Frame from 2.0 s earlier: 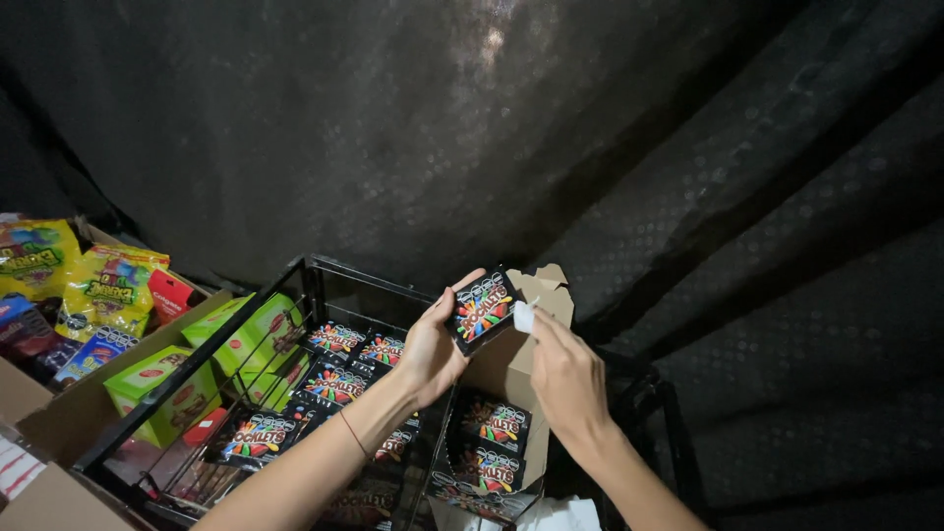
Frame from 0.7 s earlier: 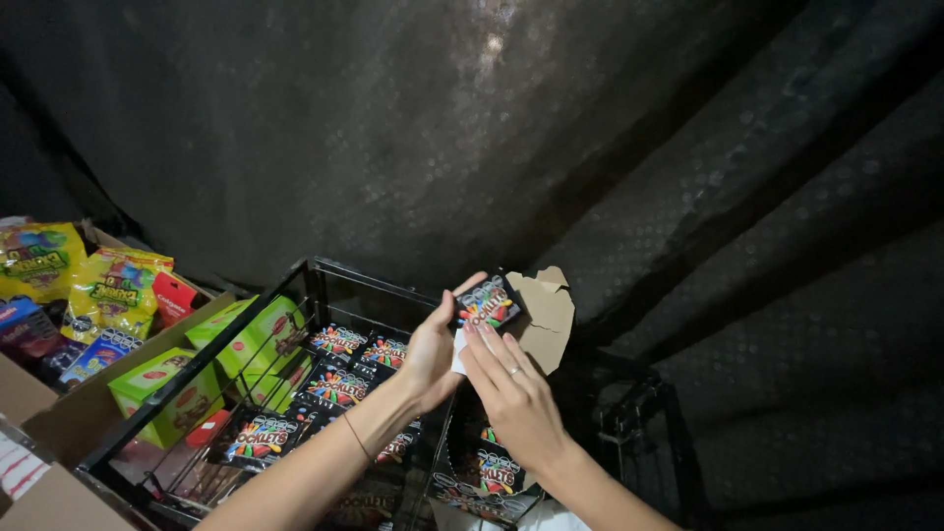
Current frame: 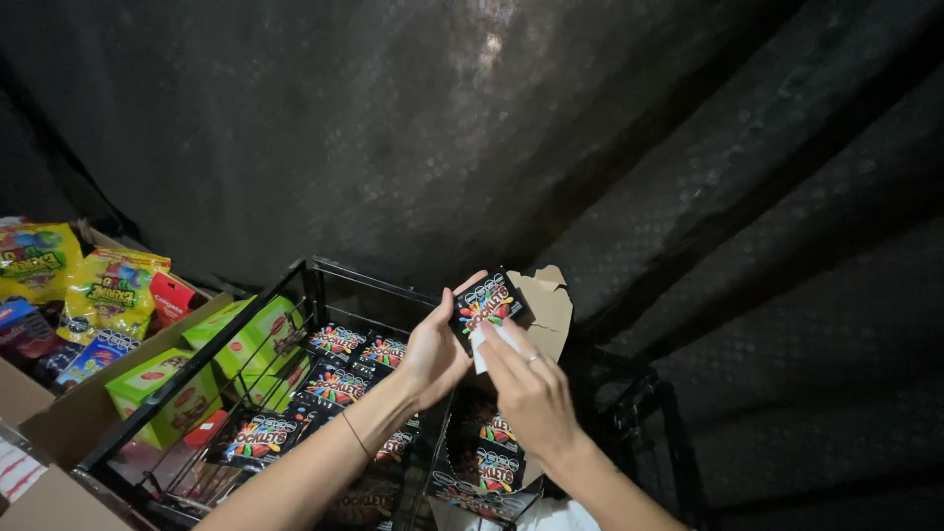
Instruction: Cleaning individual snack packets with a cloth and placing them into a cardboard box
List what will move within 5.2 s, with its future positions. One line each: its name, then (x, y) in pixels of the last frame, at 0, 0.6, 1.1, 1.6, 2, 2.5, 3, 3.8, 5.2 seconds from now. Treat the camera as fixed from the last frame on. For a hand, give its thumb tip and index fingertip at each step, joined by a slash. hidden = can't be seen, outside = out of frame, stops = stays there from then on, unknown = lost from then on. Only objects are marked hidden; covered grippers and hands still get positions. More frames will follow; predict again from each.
white cleaning cloth: (488, 345) (494, 320) (533, 330) (538, 336) (542, 339) (509, 324) (462, 358) (512, 333) (453, 331)
black Rocklets packet: (485, 310) (491, 320) (520, 309) (491, 327) (493, 328) (480, 320) (481, 317) (481, 316) (490, 323)
left hand: (447, 287)/(488, 274) (458, 289)/(507, 278) (486, 310)/(498, 273) (495, 324)/(506, 323) (477, 309)/(499, 322) (457, 296)/(492, 305) (449, 294)/(503, 307) (455, 295)/(492, 299) (427, 293)/(508, 311)
right hand: (502, 363)/(486, 337) (471, 362)/(501, 305) (527, 330)/(526, 315) (523, 327)/(516, 322) (531, 324)/(527, 327) (528, 340)/(513, 314) (485, 378)/(464, 352) (536, 342)/(514, 326) (433, 422)/(457, 336)

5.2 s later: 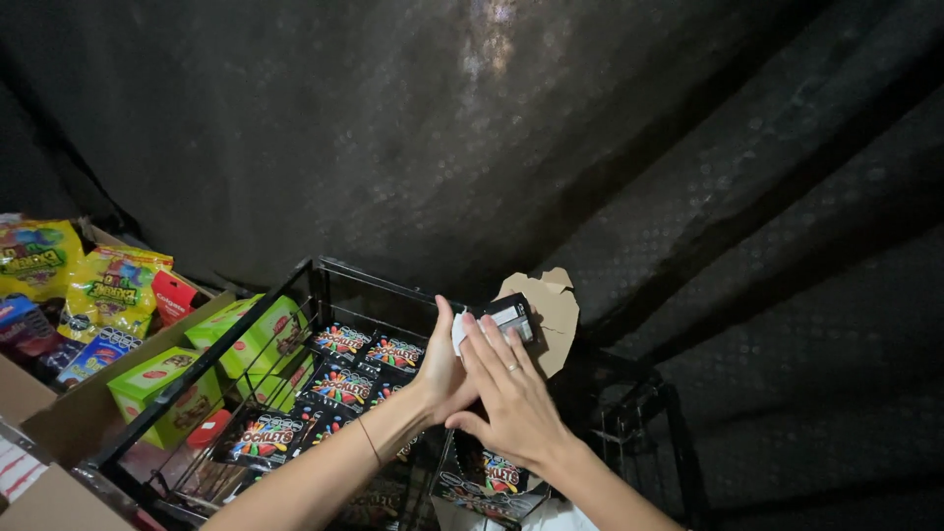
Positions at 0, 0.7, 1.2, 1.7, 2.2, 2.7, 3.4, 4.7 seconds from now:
white cleaning cloth: (463, 333) (501, 313) (496, 327) (523, 326) (517, 324) (564, 335) (588, 328) (540, 470)
black Rocklets packet: (499, 326) (490, 334) (484, 325) (482, 307) (509, 316) (532, 320) (539, 339) (500, 454)
left hand: (437, 295)/(516, 314) (448, 296)/(514, 305) (450, 296)/(497, 296) (437, 283)/(487, 278) (447, 290)/(508, 281) (510, 333)/(509, 298) (508, 330)/(506, 310) (458, 289)/(457, 290)
right hand: (443, 425)/(466, 339) (483, 366)/(511, 304) (513, 357)/(502, 320) (547, 337)/(536, 308) (525, 341)/(517, 318) (539, 332)/(543, 316) (558, 330)/(586, 305) (490, 473)/(511, 452)

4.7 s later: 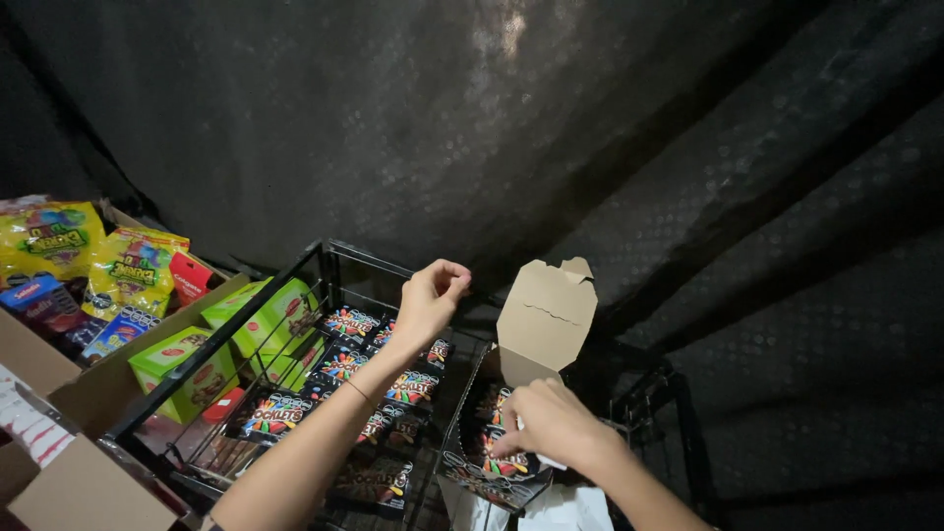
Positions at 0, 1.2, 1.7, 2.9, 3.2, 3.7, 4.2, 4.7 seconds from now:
white cleaning cloth: (546, 456) (510, 421) (525, 387) (549, 337) (567, 321) (506, 334) (497, 314) (497, 313)
black Rocklets packet: (506, 440) (506, 415) stops
black Rocklets packet: (351, 323) (351, 323) (346, 326) (437, 257) (497, 308) (509, 322) (504, 315) (500, 311)
left hand: (467, 274)/(467, 275) (396, 309)/(394, 301) (379, 303)/(373, 304) (430, 249)/(418, 250) (482, 285)/(496, 285) (470, 293)/(522, 291) (458, 285)/(516, 290) (465, 284)/(520, 287)
right hand: (496, 457)/(517, 437) (517, 429)/(501, 419) (517, 379)/(507, 361) (545, 336)/(562, 293) (562, 322)/(568, 310) (519, 345)/(506, 314) (521, 345)/(502, 301) (519, 348)/(500, 305)

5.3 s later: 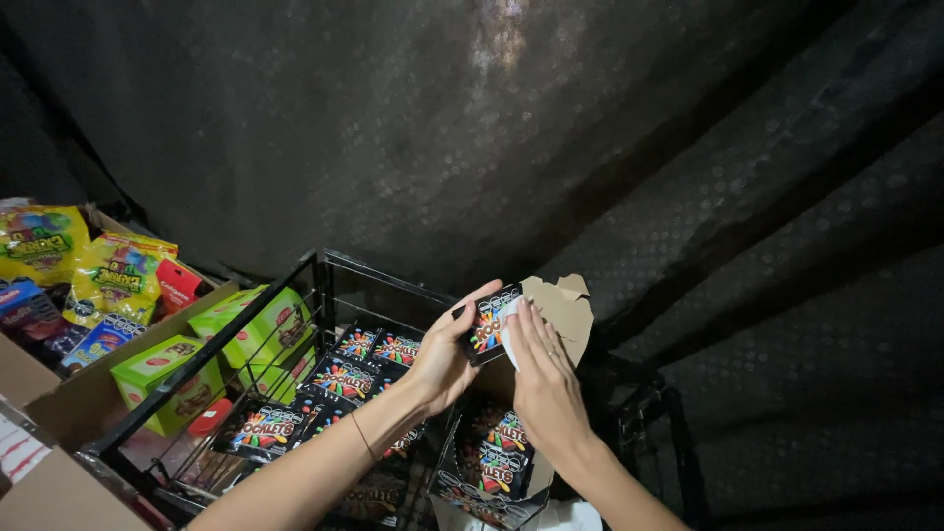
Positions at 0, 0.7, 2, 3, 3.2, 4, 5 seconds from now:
white cleaning cloth: (512, 329) (468, 361) (497, 329) (565, 352) (556, 350) (467, 350) (487, 337)
black Rocklets packet: (491, 323) (495, 314) (503, 344) (524, 317) (496, 325) (493, 312) (486, 311)
left hand: (470, 299)/(501, 284) (460, 294)/(495, 276) (478, 304)/(519, 308) (500, 328)/(501, 295) (487, 315)/(508, 318) (451, 292)/(504, 310) (445, 286)/(499, 298)
right hand: (528, 362)/(516, 312) (488, 382)/(462, 354) (521, 362)/(505, 316) (549, 328)/(545, 318) (533, 330)/(537, 332) (495, 380)/(470, 356) (507, 361)/(490, 340)

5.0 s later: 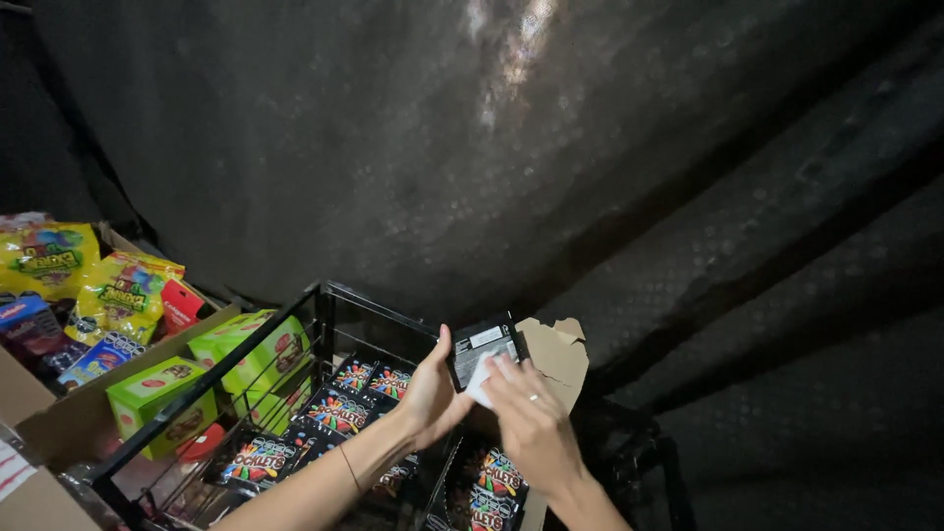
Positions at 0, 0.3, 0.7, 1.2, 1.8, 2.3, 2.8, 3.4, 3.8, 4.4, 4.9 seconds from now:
white cleaning cloth: (485, 378) (498, 373) (475, 370) (484, 371) (485, 370) (501, 368) (493, 398) (557, 393) (568, 389) (514, 443) (480, 462)
black Rocklets packet: (485, 351) (485, 355) (500, 366) (499, 369) (505, 375) (489, 377) (496, 372) (514, 365) (527, 402) (492, 471) (488, 479)
left hand: (446, 324)/(499, 338) (447, 328)/(497, 340) (448, 329)/(510, 335) (445, 329)/(507, 334) (464, 345)/(511, 355) (458, 345)/(505, 350) (453, 344)/(504, 334) (490, 364)/(489, 328) (486, 356)/(489, 332) (454, 332)/(456, 324) (390, 368)/(386, 360)
right hand: (504, 403)/(488, 381) (516, 399)/(501, 367) (470, 426)/(476, 367) (461, 432)/(484, 366) (460, 434)/(485, 359) (470, 418)/(510, 355) (455, 429)/(496, 371) (538, 381)/(557, 359) (549, 384)/(553, 362) (512, 456)/(507, 441) (501, 476)/(478, 472)

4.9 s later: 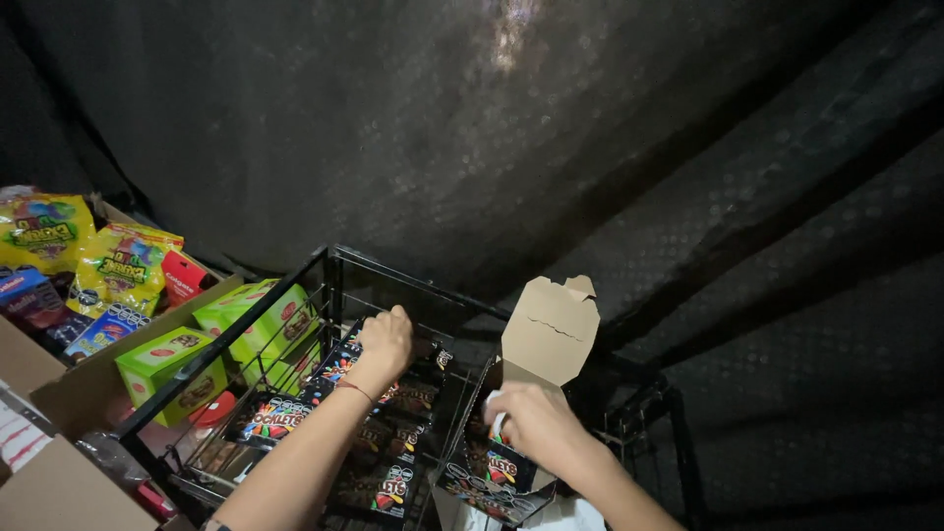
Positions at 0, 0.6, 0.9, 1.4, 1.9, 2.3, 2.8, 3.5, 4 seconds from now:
white cleaning cloth: (496, 414) (510, 380) (527, 346) (569, 328) (546, 325) (511, 334) (533, 329) (535, 338) (560, 309)
black Rocklets packet: (413, 354) (414, 349) (416, 290) (526, 297) (533, 317) (519, 312) (520, 307) stops
left hand: (398, 332)/(394, 323) (413, 341)/(396, 312) (424, 292)/(410, 290) (506, 275)/(504, 284) (485, 288)/(532, 286) (487, 291)/(521, 291) (479, 287)/(519, 293) (476, 286)/(524, 302) (472, 285)/(526, 297)
right hand: (516, 427)/(493, 424) (512, 385)/(505, 388) (531, 351)/(517, 342) (578, 335)/(565, 307) (552, 341)/(541, 313) (530, 351)/(511, 318) (553, 351)/(531, 318) (532, 353)/(506, 331) (577, 327)/(564, 297)

